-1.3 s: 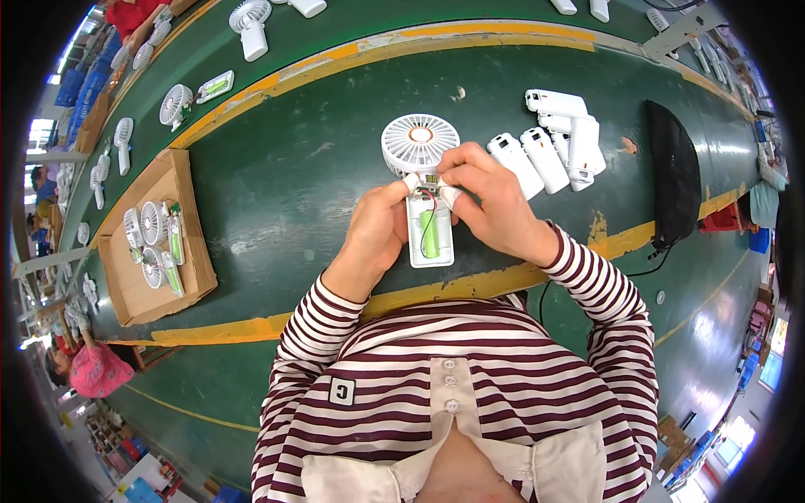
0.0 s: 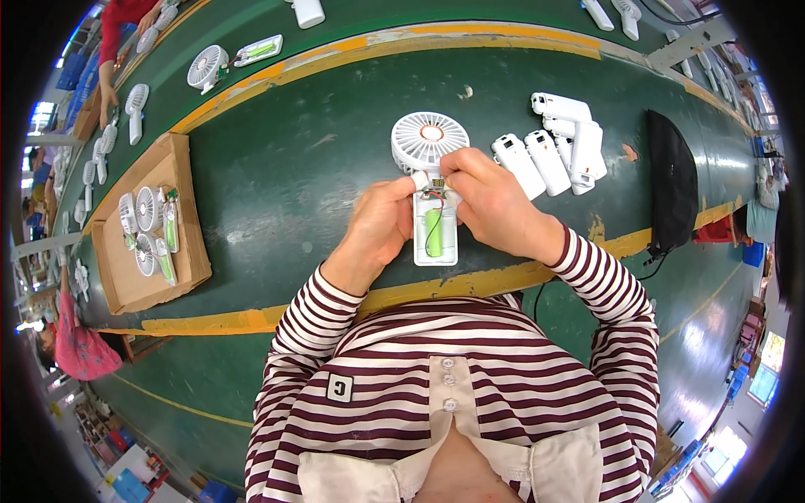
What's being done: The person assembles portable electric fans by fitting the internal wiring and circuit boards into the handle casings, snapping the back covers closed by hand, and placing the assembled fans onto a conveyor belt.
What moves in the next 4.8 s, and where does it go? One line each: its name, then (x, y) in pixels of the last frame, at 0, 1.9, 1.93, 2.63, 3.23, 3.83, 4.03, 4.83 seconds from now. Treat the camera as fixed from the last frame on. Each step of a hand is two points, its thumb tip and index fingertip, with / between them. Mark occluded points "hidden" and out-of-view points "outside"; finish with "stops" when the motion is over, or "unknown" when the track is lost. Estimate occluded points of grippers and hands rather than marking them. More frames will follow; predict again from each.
white handheld fan with green battery: (431, 176) (401, 160) (399, 160) (402, 167) (414, 172) (391, 162) (398, 174) (419, 187)
white handheld fan with green battery: (216, 65) (216, 65) (216, 65) (216, 65) (326, 13) (287, 135) (292, 156) (292, 156)
white plastic handle cover: (519, 166) (519, 166) (519, 166) (519, 166) (519, 166) (519, 166) (519, 166) (496, 174)
left hand: (415, 176)/(439, 175) (417, 178)/(423, 168) (415, 178)/(421, 167) (418, 185)/(425, 179) (425, 191)/(433, 187) (395, 182)/(411, 178) (406, 192)/(414, 184) (428, 205)/(437, 202)
right hand: (463, 196)/(455, 189) (434, 252)/(430, 208) (430, 259)/(424, 213) (412, 140)/(406, 129) (372, 28)/(376, 12) (269, 199)/(265, 157) (454, 179)/(460, 151) (498, 199)/(514, 162)

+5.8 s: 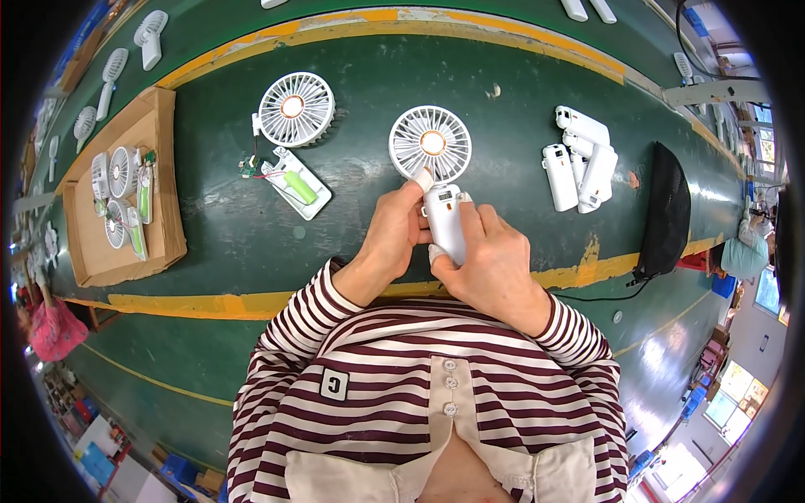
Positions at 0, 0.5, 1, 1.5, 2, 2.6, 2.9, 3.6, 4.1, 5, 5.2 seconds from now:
white handheld fan with green battery: (435, 176) (433, 175) (431, 173) (430, 168) outside outside outside outside hidden hidden hidden
white handheld fan with green battery: (296, 128) (296, 128) (296, 128) (296, 128) (296, 128) (284, 132) (332, 129) (480, 179) (448, 180) (428, 175) (429, 172)
white plastic handle cover: (448, 224) (445, 225) (452, 228) (454, 221) (519, 1) (527, 15) (527, 15) (527, 15) hidden hidden hidden
left hand: (419, 172)/(445, 184) (442, 188)/(449, 192) (444, 191)/(454, 185) (455, 206)/(461, 183) (351, 201)/(355, 187) (307, 183)/(250, 158) (316, 194)/(305, 162) (435, 210)/(436, 194) (452, 204)/(448, 201) (422, 189)/(434, 198) (421, 190)/(436, 196)
right hand: (447, 251)/(465, 211) (444, 254)/(465, 213) (438, 230)/(433, 218) (447, 228)/(440, 209) (518, 15)/(531, 5) (300, 131)/(309, 68) (350, 115)/(382, 50) (525, 123)/(508, 116) (469, 112)/(458, 117) (446, 200)/(446, 184) (445, 212)/(447, 193)

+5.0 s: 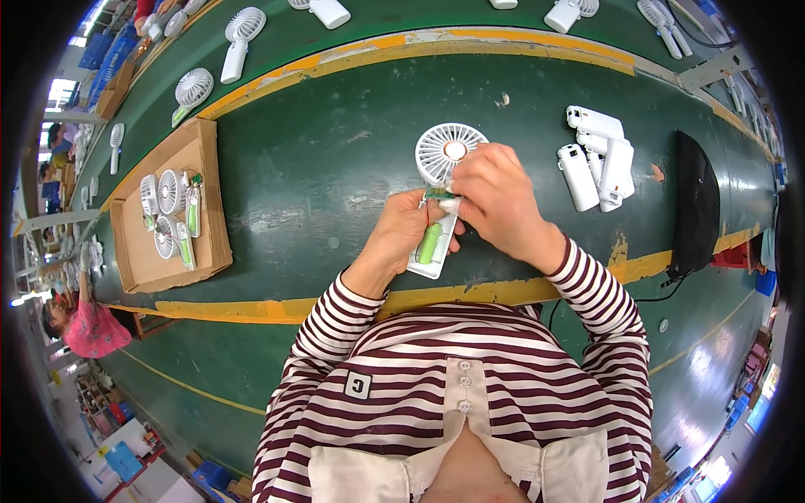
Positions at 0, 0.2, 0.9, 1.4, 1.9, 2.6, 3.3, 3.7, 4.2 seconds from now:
left hand: (442, 199)/(454, 207) (441, 200)/(456, 205) (433, 191)/(456, 196) (425, 185)/(449, 183) (434, 181)/(458, 183) (431, 182)/(462, 183) (432, 188)/(456, 189) (450, 208)/(460, 204) (450, 208)/(460, 203)
right hand: (461, 207)/(457, 192) (460, 218)/(459, 200) (465, 195)/(465, 179) (462, 210)/(459, 202) (477, 209)/(469, 200) (485, 198)/(474, 190) (478, 215)/(475, 209) (470, 226)/(471, 216) (476, 220)/(475, 213)

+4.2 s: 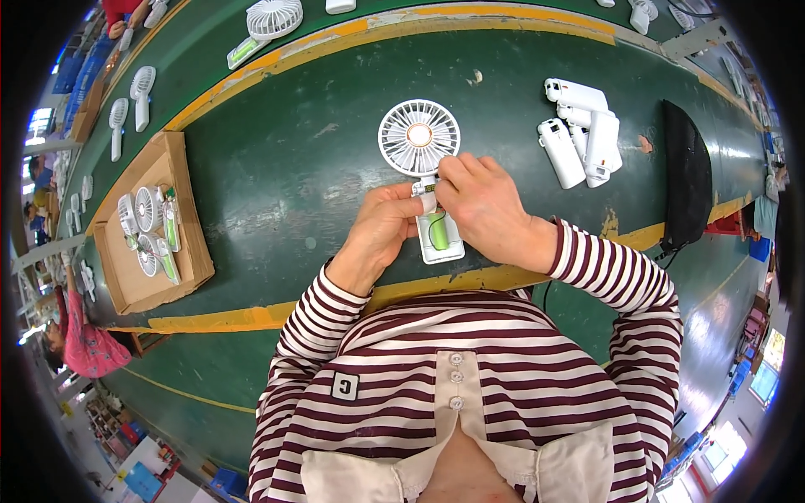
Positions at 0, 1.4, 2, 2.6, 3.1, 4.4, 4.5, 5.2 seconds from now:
white handheld fan with green battery: (425, 172) (398, 163) (420, 174) (411, 170) (411, 167) (415, 152) (416, 145) outside
white handheld fan with green battery: (268, 25) (268, 25) (268, 25) (268, 25) (268, 25) (268, 25) (268, 25) outside
white plastic handle cover: (561, 153) (561, 153) (540, 149) (437, 214) (431, 212) (445, 202) (447, 198) outside
left hand: (427, 197)/(438, 189) (404, 184)/(415, 174) (430, 192)/(440, 187) (402, 169)/(432, 174) (411, 170)/(434, 177) (434, 180)/(444, 158) (432, 174)/(446, 153) (350, 9)/outside
right hand: (455, 207)/(454, 199) (471, 198)/(489, 159) (539, 178)/(556, 145) (451, 241)/(459, 196) (442, 240)/(455, 206) (435, 204)/(427, 198) (434, 198)/(425, 195) outside

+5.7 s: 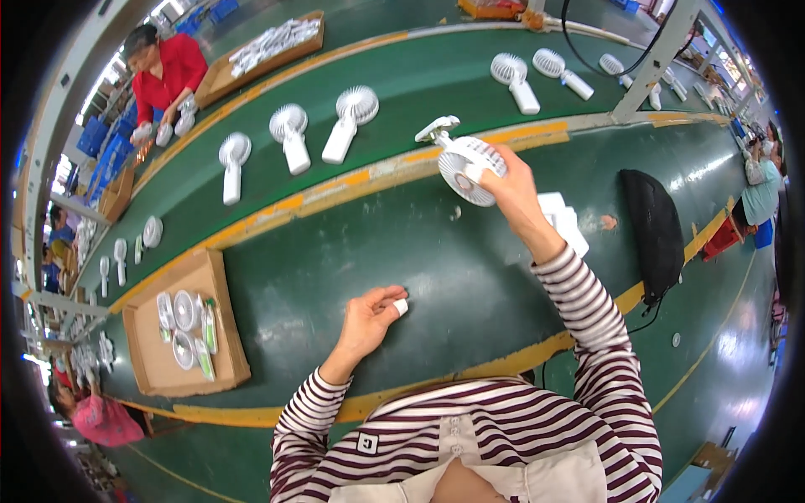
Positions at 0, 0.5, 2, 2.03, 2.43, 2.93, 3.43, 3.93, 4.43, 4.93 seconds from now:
white handheld fan with green battery: (465, 166) (505, 278) (438, 298) (434, 295) (434, 292) (435, 312) (437, 311) (433, 305) (429, 296) (426, 299)
left hand: (403, 303)/(402, 290) (431, 308)/(417, 264) (435, 312)/(439, 309) (429, 309)/(436, 309) (419, 299)/(434, 301) (436, 315)/(446, 322) (447, 319)/(454, 325) (427, 305)/(445, 304) (421, 298)/(439, 293) (413, 291)/(439, 283)
right hand: (474, 171)/(480, 151) (527, 271)/(539, 245) (439, 247)/(433, 238) (437, 246)/(434, 233) (439, 318)/(437, 301) (448, 321)/(442, 313) (449, 323)/(439, 313) (449, 326)/(447, 319) (449, 320)/(448, 317) (456, 298)/(446, 292)

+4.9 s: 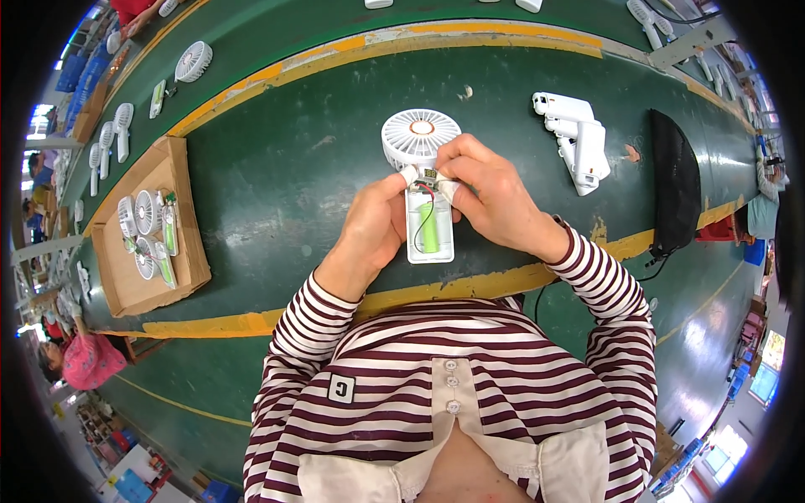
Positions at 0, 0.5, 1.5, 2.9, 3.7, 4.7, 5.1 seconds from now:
white handheld fan with green battery: (425, 172) (421, 174) (424, 178) (399, 167) (405, 178) (419, 176) (417, 175)
white plastic handle cover: (589, 152) (589, 152) (589, 152) (589, 152) (594, 148) (450, 219) (431, 216)
left hand: (403, 173)/(436, 169) (402, 174)/(439, 171) (422, 194)/(438, 197) (413, 185)/(425, 179) (411, 193)/(422, 191) (412, 180)/(434, 183) (407, 175)/(432, 178)
right hand: (456, 188)/(446, 179) (460, 187)/(447, 180) (452, 211)/(447, 200) (445, 263)/(423, 232) (597, 171)/(587, 142) (461, 247)/(469, 194) (438, 241)/(452, 195)

